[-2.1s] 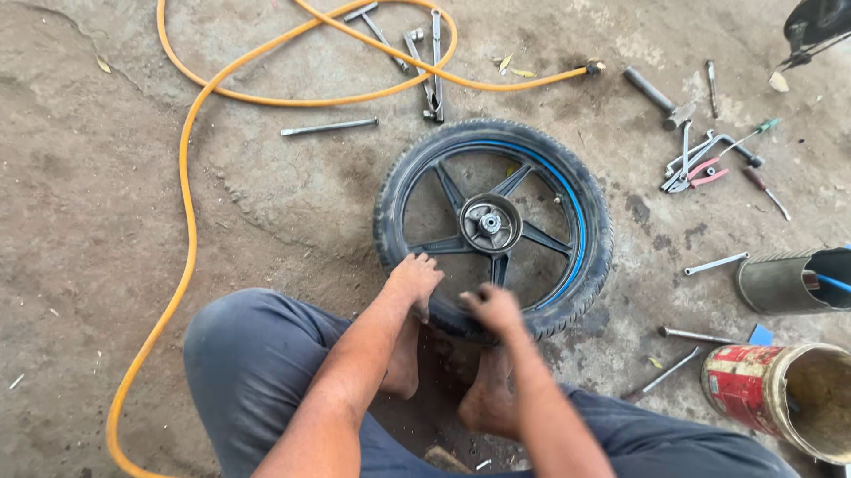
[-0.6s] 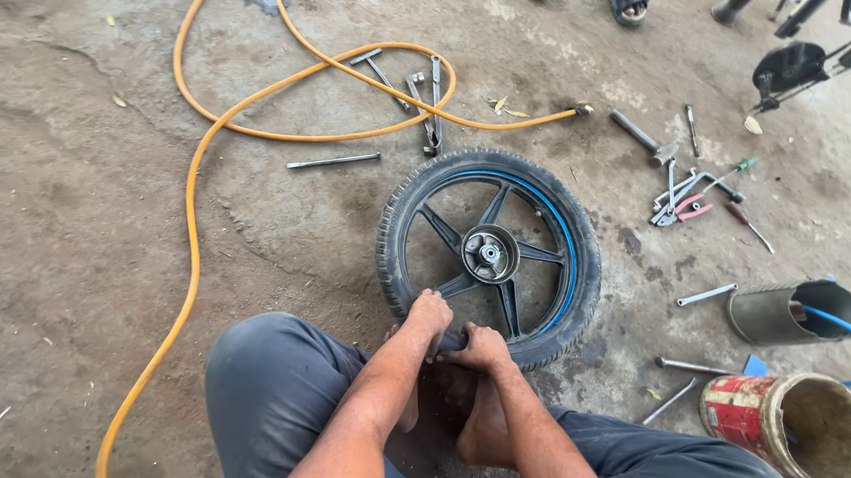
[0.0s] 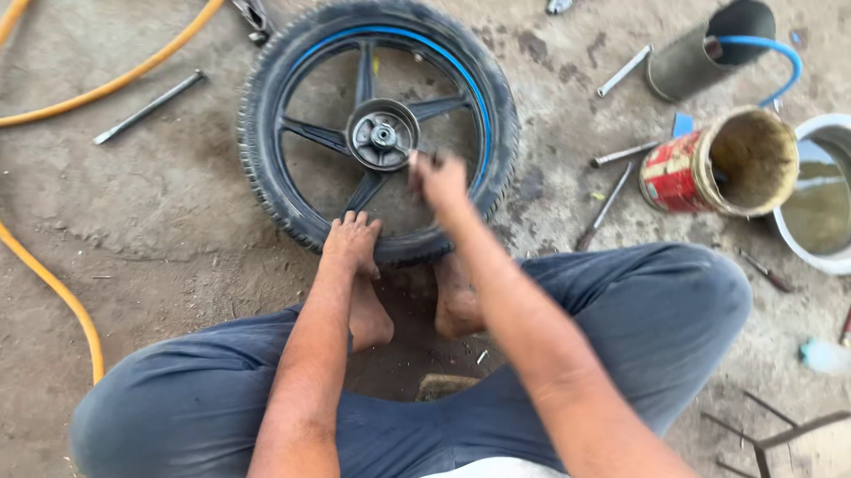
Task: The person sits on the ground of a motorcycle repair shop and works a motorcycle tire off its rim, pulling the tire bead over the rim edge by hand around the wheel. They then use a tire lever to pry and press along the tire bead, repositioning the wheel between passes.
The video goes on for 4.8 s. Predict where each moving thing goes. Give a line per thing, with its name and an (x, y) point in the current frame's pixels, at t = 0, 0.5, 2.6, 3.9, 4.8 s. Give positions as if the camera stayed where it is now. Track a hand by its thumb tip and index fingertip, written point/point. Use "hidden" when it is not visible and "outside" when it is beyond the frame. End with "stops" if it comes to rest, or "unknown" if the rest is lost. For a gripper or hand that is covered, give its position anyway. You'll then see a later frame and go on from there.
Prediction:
black motorcycle wheel with tire and blue rim stripe: (382, 134) (390, 137) hidden (397, 121) (397, 121)
steel tire lever with red handle: hidden hidden (567, 401) (536, 244) (555, 218)
left hand: (373, 277)/(377, 227) (395, 285)/(393, 234) (524, 220)/(521, 196) (444, 271)/(441, 235) (498, 280)/(471, 281)

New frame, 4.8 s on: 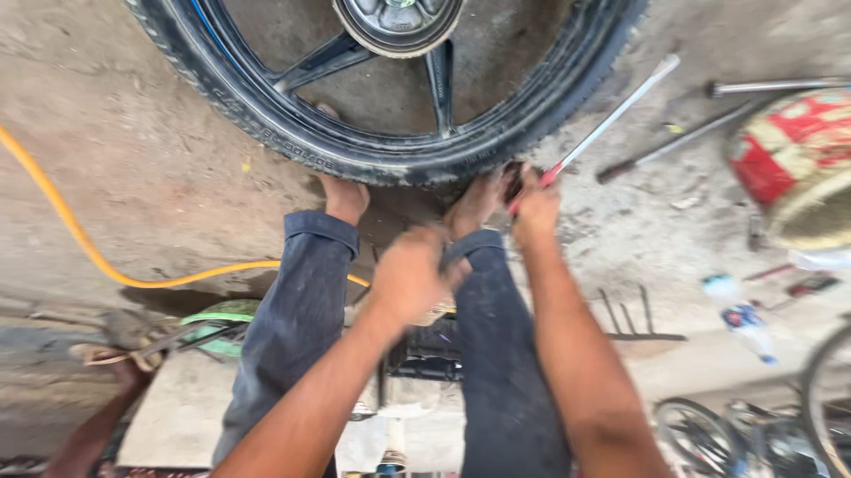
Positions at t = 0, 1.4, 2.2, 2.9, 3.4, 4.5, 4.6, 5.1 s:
black motorcycle wheel with tire and blue rim stripe: (396, 13) (417, 58) (414, 42) (413, 13) (424, 64) (438, 65) (479, 62) (433, 95)
steel tire lever with red handle: (594, 133) (521, 117) (511, 118) (461, 95) (421, 104) (391, 132) (432, 86) (424, 181)
left hand: (466, 269)/(442, 243) (377, 139)/(340, 165) (377, 143)/(335, 160) (381, 145)/(344, 176) (389, 153)/(364, 176) (390, 145)/(401, 168) (394, 142)/(406, 170) (387, 169)/(373, 148)
right hand: (524, 164)/(517, 167) (567, 136)/(582, 109) (560, 114)/(589, 90) (489, 95)/(537, 56) (434, 90)/(439, 57) (399, 71)/(404, 77) (371, 135)/(380, 140) (442, 207)/(464, 203)

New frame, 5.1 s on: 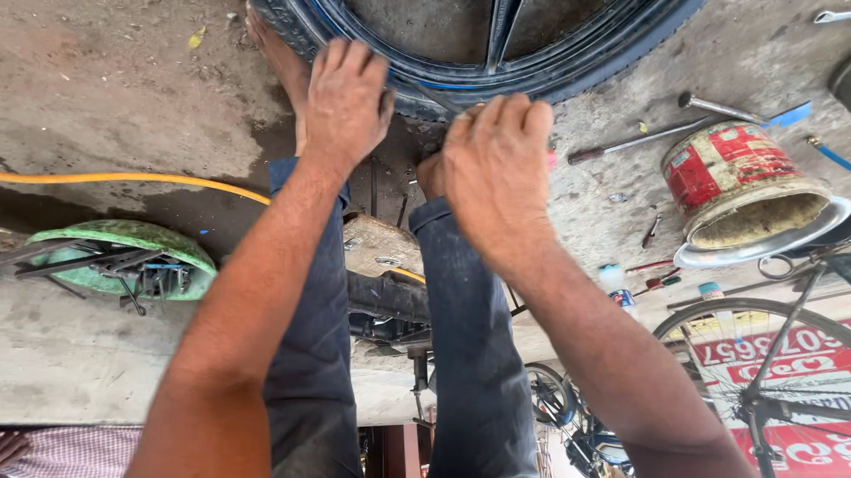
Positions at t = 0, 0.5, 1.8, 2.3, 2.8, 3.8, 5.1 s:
black motorcycle wheel with tire and blue rim stripe: (492, 16) (488, 17) (484, 15) (488, 30) (484, 31) outside outside
steel tire lever with red handle: (459, 112) (519, 67) (414, 149) (391, 157) (399, 153) (524, 255) outside
left hand: (388, 92)/(377, 63) (372, 77)/(378, 46) (368, 105)/(371, 65) (369, 100)/(371, 60) (363, 134)/(360, 81) (289, 319)/(270, 296) unknown
right hand: (473, 145)/(495, 146) (557, 75)/(564, 60) (424, 209)/(441, 177) (378, 198)/(388, 197) (394, 200)/(402, 201) (518, 297)/(517, 296) outside

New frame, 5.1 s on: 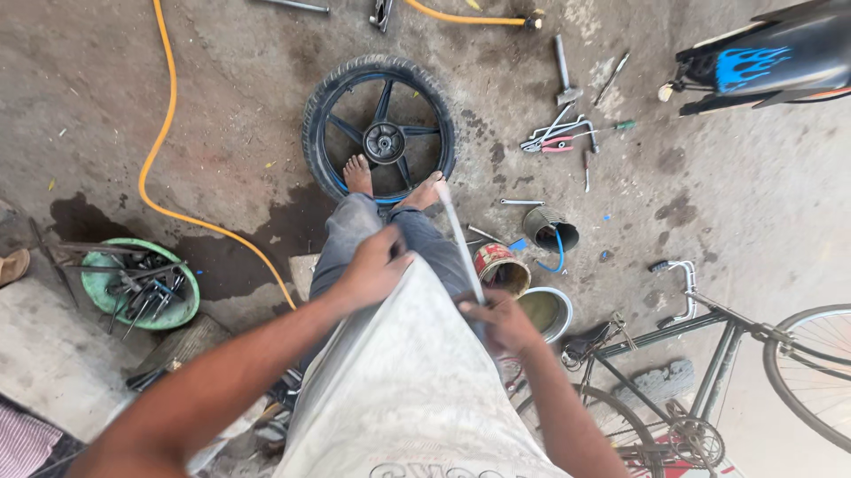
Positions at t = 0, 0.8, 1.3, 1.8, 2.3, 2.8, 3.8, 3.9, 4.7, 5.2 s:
steel tire lever with red handle: (463, 252) (429, 253) (560, 180) (522, 260) (588, 154) (545, 195) (536, 150) (528, 182) (572, 49) (542, 180)
left hand: (407, 256)/(397, 250) (312, 304)/(310, 305) (342, 311)/(336, 312) (249, 195)/(238, 190) (330, 277)/(320, 276) (277, 240)/(269, 239) (216, 212)/(203, 208) (200, 220)/(192, 219) (348, 250)/(343, 251) (256, 281)/(251, 283)
right hand: (464, 309)/(460, 307) (466, 274)/(468, 270) (539, 204)/(548, 215) (517, 264)/(526, 274) (563, 184)/(572, 196) (525, 224)/(543, 230) (521, 186)/(539, 193) (520, 210)/(538, 214) (557, 93)/(570, 103) (543, 204)/(548, 198)

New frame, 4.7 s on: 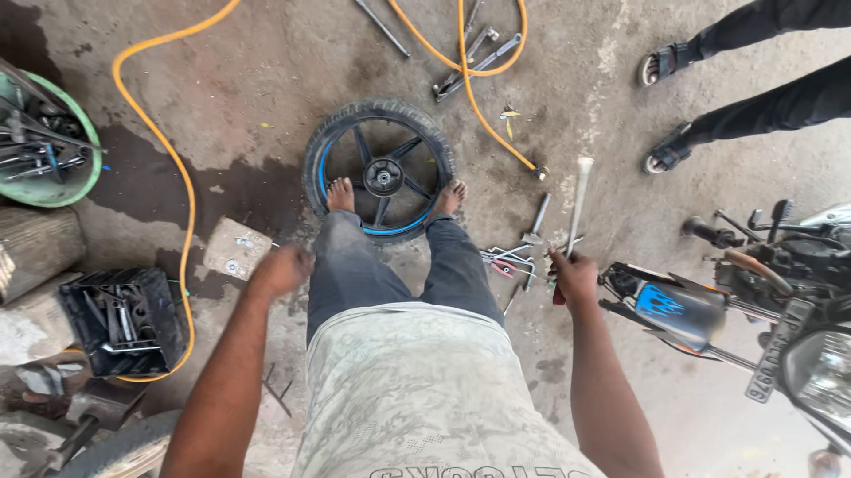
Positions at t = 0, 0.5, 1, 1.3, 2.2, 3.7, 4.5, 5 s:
steel tire lever with red handle: (574, 226) (498, 299) (575, 186) (570, 216) (582, 195) (539, 265) (468, 303) (541, 273)
left hand: (313, 259)/(305, 255) (204, 233)/(196, 231) (328, 223)/(316, 217) (321, 229)/(315, 226) (316, 231)/(304, 227) (301, 248)/(293, 240) (193, 177)/(180, 174) (261, 252)/(261, 242)
right hand: (549, 248)/(551, 259) (489, 319)/(493, 316) (551, 205)/(557, 218) (548, 235)/(554, 250) (561, 215)/(572, 226) (518, 288)/(521, 299) (445, 314)/(453, 329) (511, 278)/(508, 296)

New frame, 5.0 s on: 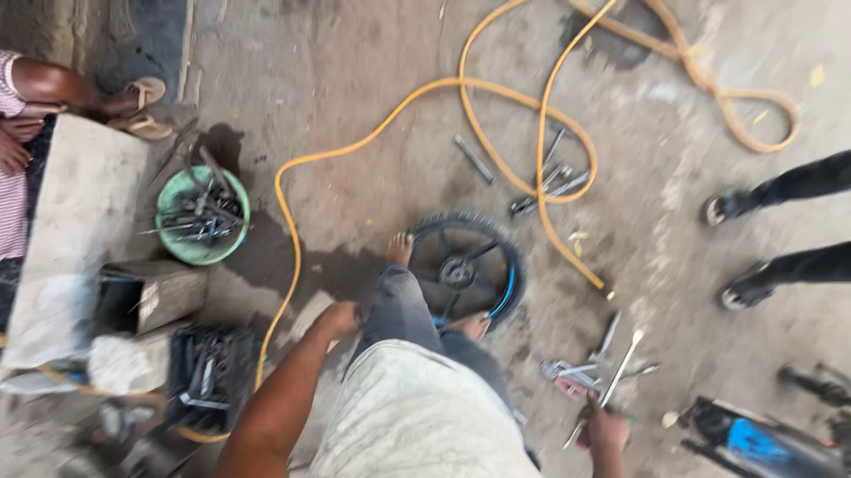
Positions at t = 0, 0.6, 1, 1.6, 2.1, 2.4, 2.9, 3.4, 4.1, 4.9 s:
steel tire lever with red handle: (616, 381) (542, 402) (537, 361) (561, 405) (577, 433) (558, 418) outside (511, 440) (508, 439) (534, 434)
left hand: (364, 317)/(364, 310) (379, 240)/(372, 231) (387, 183)/(382, 177) (396, 254)/(389, 246) (350, 336)/(344, 325) (355, 341)/(350, 333) (385, 344)/(382, 334) (279, 384)/(276, 382) (287, 383)/(286, 376) (324, 353)/(321, 347)
right hand: (585, 381)/(581, 402) (518, 396)/(515, 415) (513, 357)/(507, 375) (537, 402)/(535, 419) (556, 432)/(553, 447) (540, 422)/(537, 436) outside (492, 456)/(507, 460) (490, 455)/(500, 466) (516, 449)/(523, 462)

